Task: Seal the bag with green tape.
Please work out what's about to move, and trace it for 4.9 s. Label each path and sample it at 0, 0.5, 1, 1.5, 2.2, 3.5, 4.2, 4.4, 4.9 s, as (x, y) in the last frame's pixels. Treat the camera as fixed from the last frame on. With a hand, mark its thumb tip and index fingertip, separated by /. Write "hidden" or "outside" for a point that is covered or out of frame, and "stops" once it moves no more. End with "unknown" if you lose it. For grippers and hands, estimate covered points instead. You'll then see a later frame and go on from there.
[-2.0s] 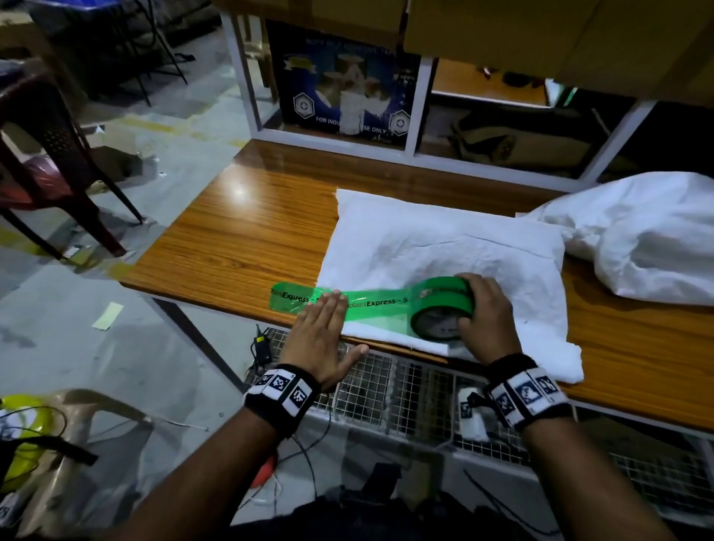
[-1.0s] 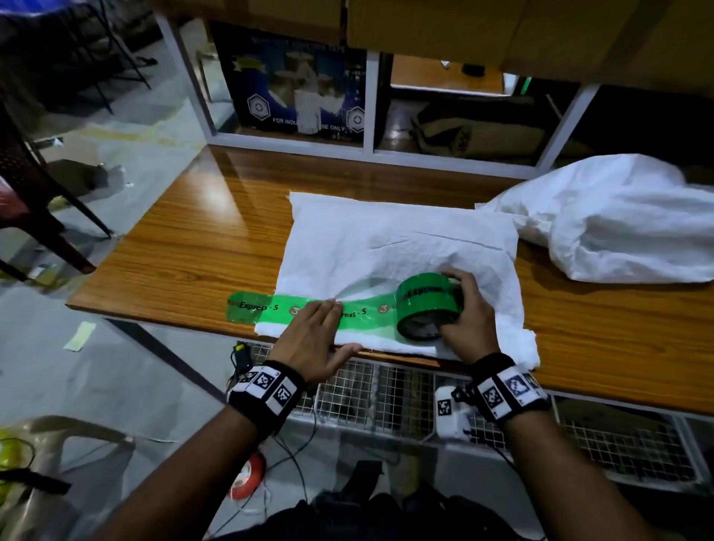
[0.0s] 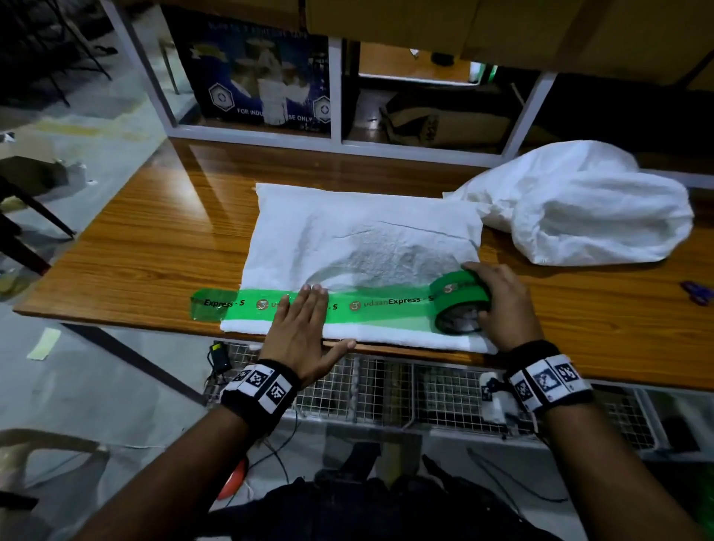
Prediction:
green tape roll: (460, 302) (481, 303) (505, 307) (542, 311) (577, 314) (632, 317) (646, 319) stops
left hand: (352, 338)/(324, 289) (385, 345)/(359, 295) (408, 348)/(380, 298) (438, 352)/(406, 303) (489, 359)/(455, 301) (507, 359)/(476, 305) (494, 326)/(471, 310) (501, 322)/(484, 298) (491, 355)/(475, 305)
right hand: (489, 320)/(468, 266) (501, 323)/(495, 267) (515, 324)/(516, 268) (542, 328)/(541, 269) (570, 328)/(573, 266) (620, 331)/(602, 276) (499, 342)/(516, 293) (490, 330)/(494, 303) (493, 324)/(493, 297)

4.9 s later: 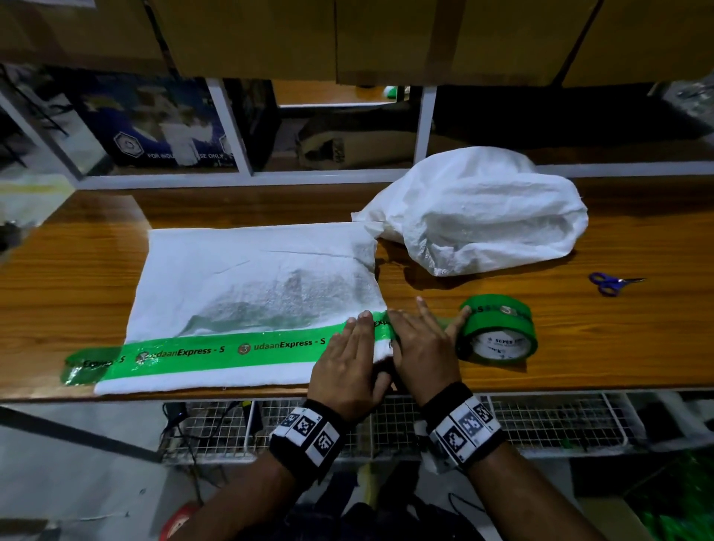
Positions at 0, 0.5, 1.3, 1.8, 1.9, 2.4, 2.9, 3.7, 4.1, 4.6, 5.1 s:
flat white woven bag: (258, 305) (258, 305) (254, 317) (251, 320) (250, 322) (242, 321) (240, 316) (197, 257) (232, 308) (266, 299) (275, 299)
green tape roll: (496, 328) (496, 328) (420, 376) (323, 448) (305, 463) (294, 451) (290, 453) (238, 323) (283, 352) (317, 374) (317, 374)
left hand: (386, 382)/(371, 330) (384, 382)/(383, 342) (333, 382)/(350, 325) (317, 363)/(330, 328) (309, 353)/(327, 335) (281, 328)/(310, 356) (294, 346)/(306, 279) (249, 228)/(260, 164) (255, 250)/(345, 290) (92, 377)/(85, 361) (86, 406)/(91, 384)
right hand: (393, 346)/(390, 318) (390, 368)/(396, 329) (357, 393)/(359, 335) (317, 405)/(323, 341) (315, 406)/(315, 341) (334, 334)/(337, 323) (328, 307)/(324, 315) (241, 327)/(270, 252) (325, 292)/(313, 311) (365, 309)/(356, 304) (212, 362)/(198, 315)

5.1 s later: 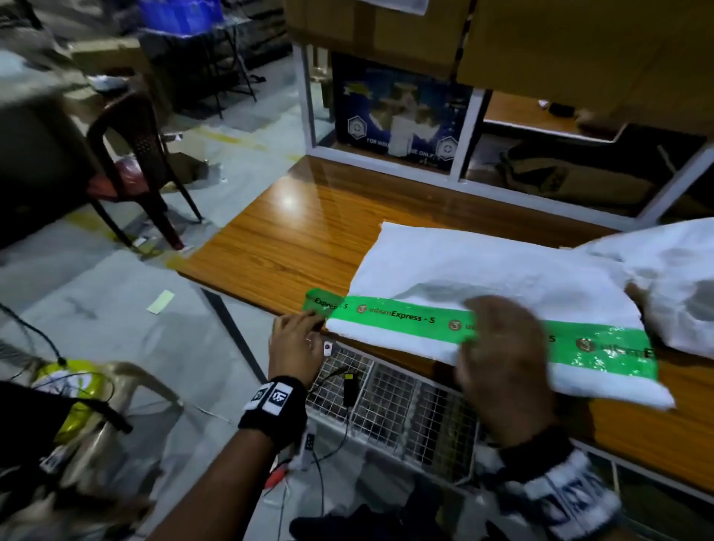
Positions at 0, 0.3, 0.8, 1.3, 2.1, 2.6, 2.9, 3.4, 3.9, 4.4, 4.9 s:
flat white woven bag: (491, 307) (491, 307) (491, 307) (488, 300) (499, 300) (498, 299) (500, 299) (483, 298) (471, 296) (459, 301) (493, 304)
green tape roll: (550, 397) (550, 397) (550, 397) (550, 397) (550, 397) (550, 397) (550, 397) (550, 397) (550, 397) (584, 400) (569, 371)
left hand: (316, 335)/(321, 318) (312, 339)/(317, 313) (307, 334)/(309, 308) (323, 342)/(320, 300) (343, 296)/(350, 266) (373, 316)/(379, 287) (377, 316)/(366, 268) (325, 264)/(361, 281) (341, 311)/(339, 305) (577, 406)/(586, 337) (663, 306)/(639, 305)
right hand: (472, 347)/(470, 302) (352, 341)/(350, 312) (356, 346)/(351, 312) (353, 342)/(363, 318) (376, 287)/(372, 256) (386, 274)/(375, 262) (402, 277)/(387, 259) (384, 288)/(371, 258) (436, 366)/(442, 322) (560, 413)/(590, 388) (563, 375)/(581, 357)

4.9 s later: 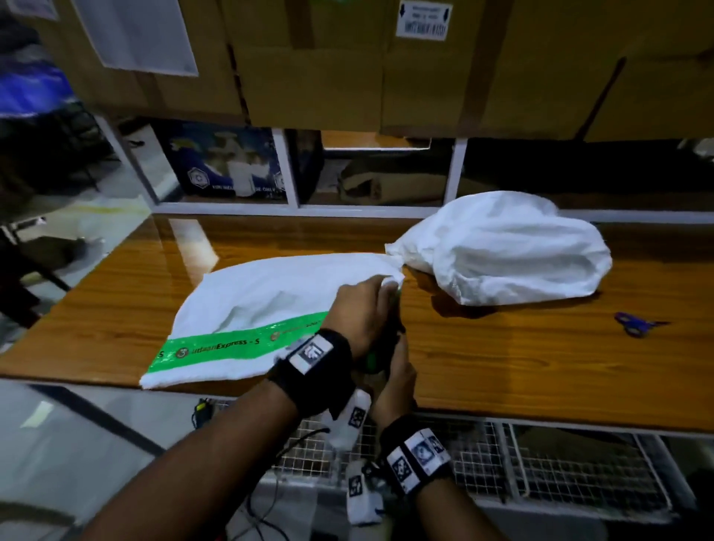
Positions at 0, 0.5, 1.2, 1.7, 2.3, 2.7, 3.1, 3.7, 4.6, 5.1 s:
flat white woven bag: (281, 315) (290, 174) (234, 342) (244, 285) stops
green tape roll: (383, 351) (337, 83) (175, 353) (206, 313) (209, 316) (256, 312) (261, 317) (287, 312) (300, 313) (299, 311)
left hand: (393, 279)/(392, 282) (189, 7)/(248, 7) (94, 358)/(89, 331) (177, 353)/(182, 330) (159, 337)/(166, 320) (159, 348)/(171, 320) (190, 347)/(194, 316) (203, 350)/(192, 320) (241, 362)/(221, 328) (262, 354)/(247, 320)
right hand: (364, 357)/(384, 337) (327, 88)/(361, 27) (166, 379)/(197, 317) (237, 317)/(230, 274) (198, 333)/(215, 303) (258, 320)/(254, 293) (262, 328)/(257, 288) (293, 318)/(278, 281) (309, 322)/(305, 296) (313, 323)/(308, 295)

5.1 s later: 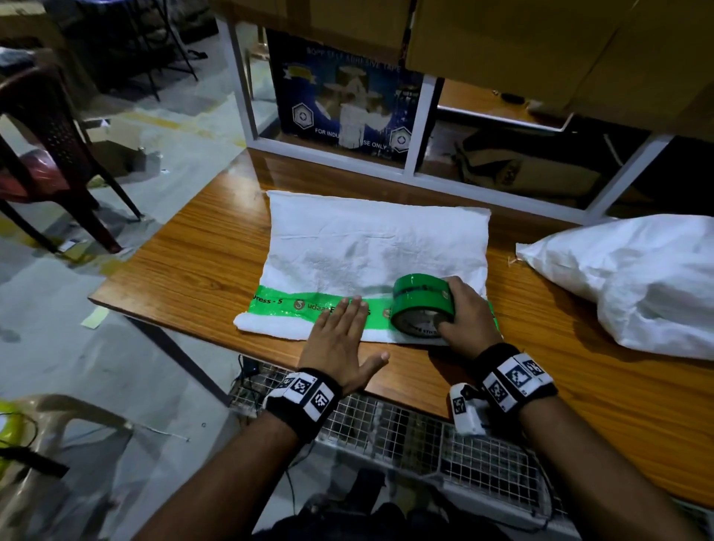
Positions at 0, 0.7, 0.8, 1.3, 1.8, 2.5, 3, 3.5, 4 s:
flat white woven bag: (373, 268) (373, 268) (373, 268) (373, 268) (373, 268) (373, 268) (368, 272) (361, 261) (347, 261)
green tape roll: (422, 306) (471, 311) (475, 311) (508, 310) (521, 314) (524, 318) (539, 321) (521, 349) (553, 354)
left hand: (386, 350)/(363, 303) (419, 360)/(401, 309) (421, 360)/(400, 308) (439, 355)/(416, 305) (461, 360)/(438, 308) (478, 350)/(459, 310) (494, 359)/(477, 310) (479, 384)/(466, 326) (490, 388)/(469, 326)
right hand: (441, 325)/(440, 292) (494, 319)/(487, 285) (496, 319)/(489, 284) (528, 319)/(519, 273) (540, 329)/(531, 283) (551, 332)/(542, 290) (558, 333)/(551, 288) (534, 374)/(546, 316) (566, 378)/(578, 322)

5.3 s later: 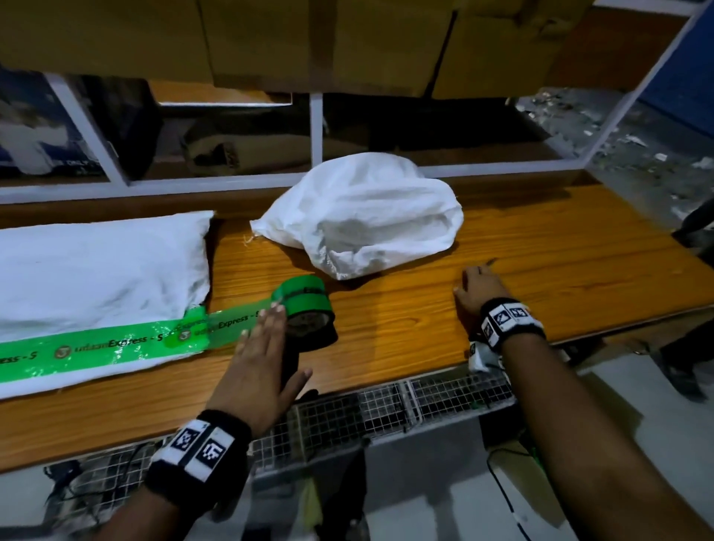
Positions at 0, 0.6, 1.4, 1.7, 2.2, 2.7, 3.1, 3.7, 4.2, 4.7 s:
green tape roll: (303, 307) (303, 307) (303, 307) (303, 307) (303, 307) (303, 307) (287, 311) (247, 299) (283, 309) (283, 309)
small blue scissors: (482, 271) (404, 334) (216, 398) (201, 381) (206, 371) (208, 357) (197, 375) (229, 374) (283, 370) (307, 352)
left hand: (308, 368)/(279, 306) (232, 369)/(202, 314) (213, 370)/(201, 320) (211, 368)/(200, 318) (207, 366)/(201, 319) (206, 367)/(199, 319) (207, 369)/(199, 319) (230, 379)/(213, 315) (245, 365)/(226, 305) (255, 370)/(248, 307)
right hand: (456, 287)/(467, 275) (409, 347)/(420, 343) (212, 412)/(241, 442) (202, 367)/(213, 416) (211, 364)/(217, 389) (206, 345)/(217, 380) (204, 372)/(212, 399) (226, 377)/(255, 402) (278, 372)/(303, 391) (299, 356)/(303, 340)

